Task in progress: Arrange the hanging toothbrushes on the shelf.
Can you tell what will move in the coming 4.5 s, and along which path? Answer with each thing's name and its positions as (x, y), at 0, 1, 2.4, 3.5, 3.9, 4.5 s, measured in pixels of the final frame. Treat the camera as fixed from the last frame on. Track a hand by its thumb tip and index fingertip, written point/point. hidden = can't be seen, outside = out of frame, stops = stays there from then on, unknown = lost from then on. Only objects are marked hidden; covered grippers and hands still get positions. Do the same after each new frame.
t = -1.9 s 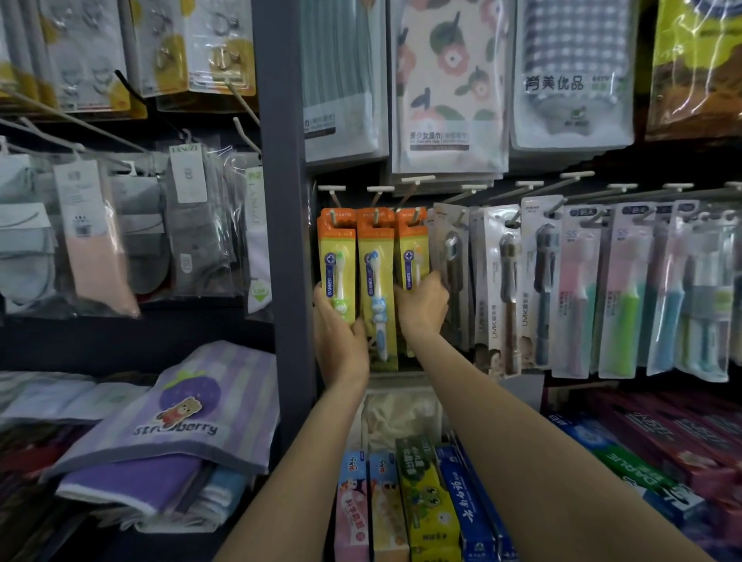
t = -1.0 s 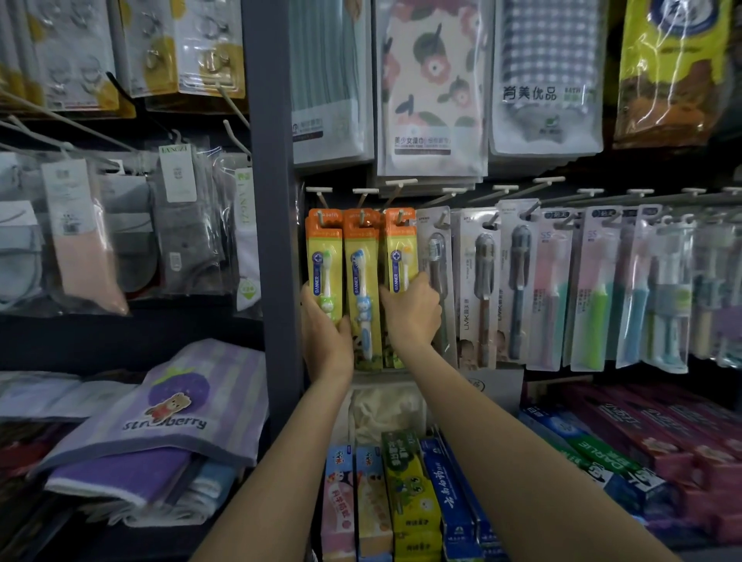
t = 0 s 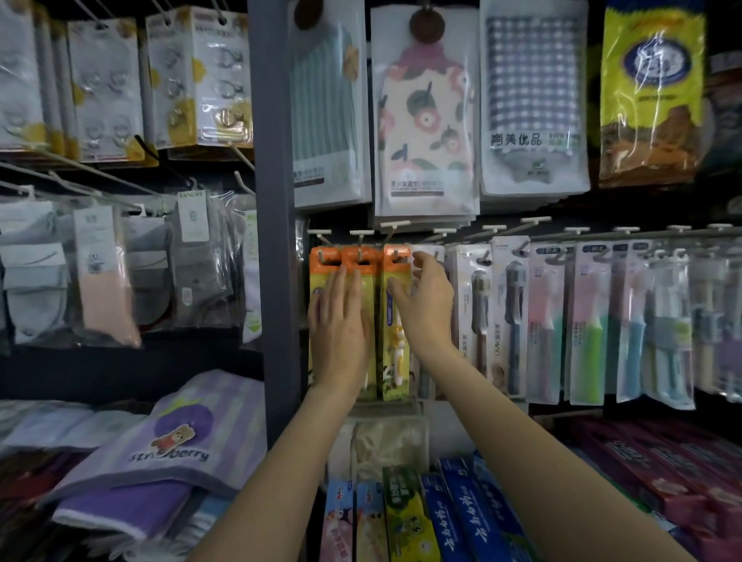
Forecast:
left hand: (357, 311)/(352, 270) (362, 315)/(334, 277) (375, 365)/(362, 328) (374, 376)/(392, 338) (373, 379)/(391, 341) (383, 386)/(399, 343)
right hand: (391, 276)/(405, 251) (394, 307)/(411, 279) (432, 364)/(444, 349) (402, 341)/(452, 315) (409, 339)/(439, 328) (406, 343)/(437, 343)

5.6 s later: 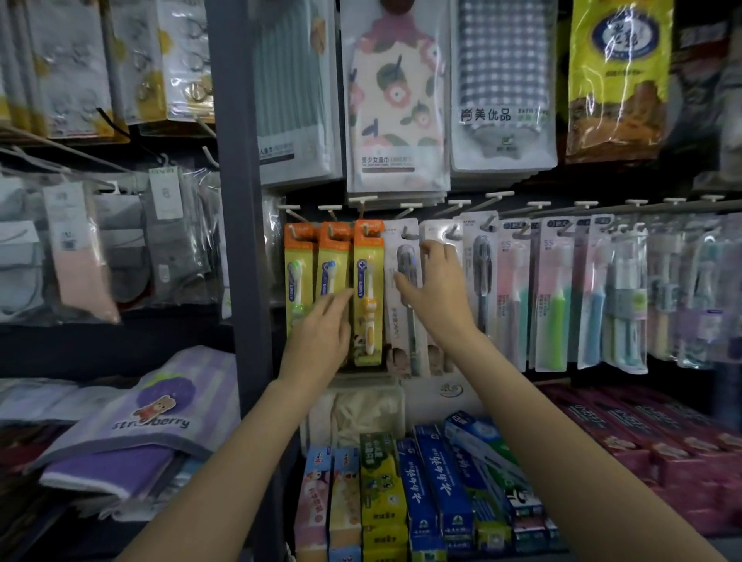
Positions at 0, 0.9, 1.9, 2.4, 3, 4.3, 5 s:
left hand: (341, 318)/(350, 281) (405, 273)/(413, 228) (325, 336)/(272, 302) (325, 338)/(298, 296) (459, 333)/(448, 289) (463, 319)/(424, 281) (443, 335)/(415, 293)
right hand: (397, 272)/(419, 242) (431, 261)/(443, 216) (372, 343)/(399, 316) (400, 348)/(423, 321) (495, 297)/(495, 289) (507, 299)/(500, 289) (508, 310)/(503, 300)

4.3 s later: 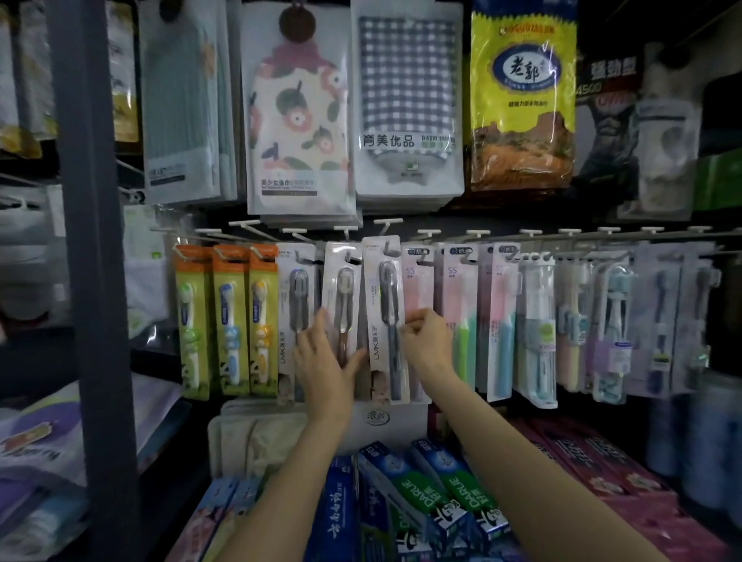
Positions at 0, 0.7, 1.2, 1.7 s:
pastel pack with pink toothbrush: (419, 311) (416, 320) stops
left hand: (362, 347)/(321, 307) (342, 364)/(312, 319) (363, 385)/(366, 339) (411, 433)/(428, 383)
right hand: (408, 327)/(404, 317) (411, 339)/(410, 327) (452, 347)/(468, 339) (454, 365)/(478, 355)

